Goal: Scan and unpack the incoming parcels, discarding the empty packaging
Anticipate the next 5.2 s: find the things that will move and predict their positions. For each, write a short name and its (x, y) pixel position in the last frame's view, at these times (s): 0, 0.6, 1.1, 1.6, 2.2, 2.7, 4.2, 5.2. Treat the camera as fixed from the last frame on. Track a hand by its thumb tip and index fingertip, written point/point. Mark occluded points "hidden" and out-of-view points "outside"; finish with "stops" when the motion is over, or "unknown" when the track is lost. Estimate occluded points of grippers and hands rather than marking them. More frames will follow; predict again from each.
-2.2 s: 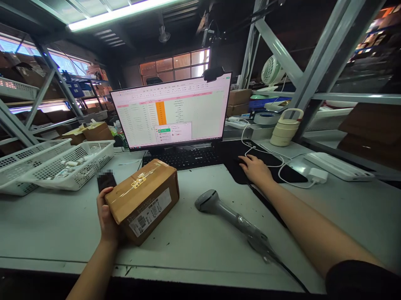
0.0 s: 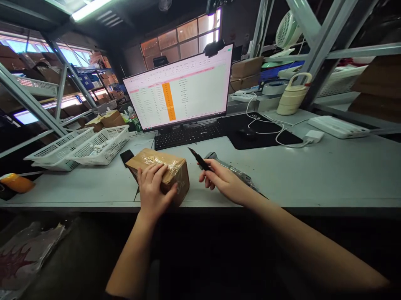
brown cardboard box: (160, 173) (166, 170) (164, 170) (166, 170) (172, 172) (169, 171) (169, 171) (160, 176)
black utility knife: (200, 161) (193, 184) (190, 181) (200, 175) (208, 170) (197, 174) (198, 176) (197, 179)
left hand: (174, 185)/(167, 167) (165, 180)/(168, 171) (165, 180)/(167, 171) (171, 177)/(171, 167) (168, 174)/(173, 167) (169, 173)/(173, 167) (169, 173)/(171, 167) (131, 191)/(132, 186)
right hand: (206, 171)/(196, 164) (204, 184)/(181, 180) (194, 181)/(176, 178) (210, 176)/(188, 171) (212, 173)/(194, 165) (199, 176)/(184, 169) (197, 177)/(183, 168) (193, 167)/(191, 176)

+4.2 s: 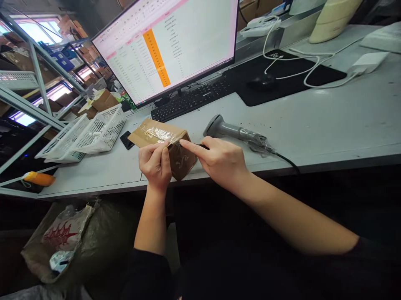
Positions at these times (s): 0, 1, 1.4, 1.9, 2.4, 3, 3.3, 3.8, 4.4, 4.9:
brown cardboard box: (164, 147) (156, 153) (166, 152) (163, 149) (164, 147) (167, 146) (168, 146) (167, 146) (168, 150) (174, 150)
black utility knife: (200, 147) (200, 150) (191, 120) (198, 163) (204, 153) (210, 148) (220, 146) (210, 147) (218, 160) (211, 137)
left hand: (164, 149)/(167, 142) (130, 174)/(130, 169) (167, 164)/(155, 152) (164, 162)/(159, 152) (168, 158)/(163, 151) (169, 157)/(165, 151) (172, 156)/(166, 145) (170, 156)/(167, 145) (142, 142)/(141, 133) (161, 167)/(154, 152)
right hand: (199, 148)/(182, 141) (191, 137)/(192, 147) (186, 123)/(180, 127) (191, 164)/(176, 162) (200, 152)/(184, 150) (203, 147)/(188, 145) (212, 146)/(197, 142) (199, 148)/(185, 145) (211, 145)/(207, 145) (207, 122)/(204, 123)

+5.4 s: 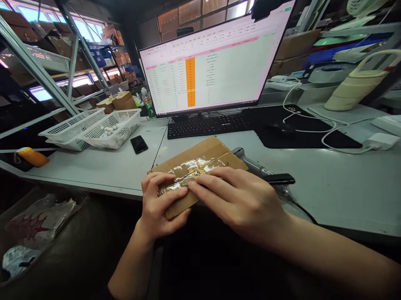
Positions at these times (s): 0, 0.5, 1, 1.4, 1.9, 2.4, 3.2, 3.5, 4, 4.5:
black utility knife: (263, 179) (264, 175) (268, 180) (312, 163) (331, 164) (359, 169) (359, 169) (359, 169) (318, 158) (260, 147)
left hand: (186, 205)/(185, 191) (186, 208)/(184, 195) (192, 212)/(190, 200) (192, 214)/(190, 200) (177, 193)/(180, 180) (187, 164)/(186, 147) (182, 153)/(194, 142) (181, 155)/(190, 147) stops
right hand: (202, 189)/(192, 184) (202, 180)/(197, 181) (205, 184)/(206, 192) (242, 163)/(237, 174) (285, 150)/(289, 152) (201, 183)/(194, 169) (200, 175)/(194, 168) (223, 158)/(215, 151) (298, 156)/(289, 154) (237, 146)/(227, 144)

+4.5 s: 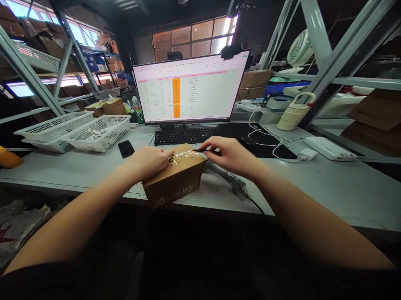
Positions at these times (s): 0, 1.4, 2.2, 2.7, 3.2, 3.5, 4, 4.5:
brown cardboard box: (175, 175) (183, 176) (178, 173) (176, 180) (175, 172) (178, 171) (177, 171) (178, 176)
black utility knife: (219, 152) (273, 166) (278, 173) stops
light blue product box: hidden hidden (183, 164) (183, 164) (183, 164) (183, 164) (171, 168) (171, 167)
left hand: (164, 158)/(171, 153) (172, 149)/(182, 142) (169, 147)/(169, 144) (144, 189)/(146, 187) (184, 188)/(186, 176) (174, 200)/(176, 180) (149, 178)/(158, 170) (155, 177)/(154, 176)
right hand: (208, 152)/(201, 150) (259, 157)/(255, 158) (195, 190)/(192, 182) (188, 166)/(181, 159) (194, 161)/(182, 162) (213, 146)/(201, 145) (190, 168)/(170, 156) (185, 171)/(175, 162)

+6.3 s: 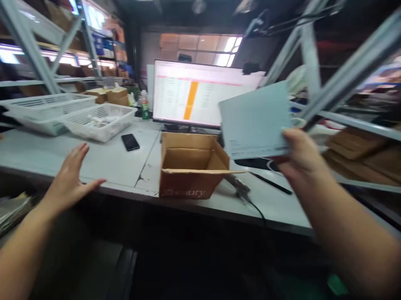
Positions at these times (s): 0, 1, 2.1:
brown cardboard box: (192, 168) (89, 146) (90, 144)
light blue product box: (256, 122) (192, 174) (190, 174)
grey barcode scanner: (237, 183) (237, 183) (260, 166)
left hand: (103, 176)/(87, 147) (83, 153)/(82, 148) (113, 168)/(106, 152)
right hand: (276, 127)/(265, 124) (207, 168)/(200, 163) (254, 171)/(237, 154)

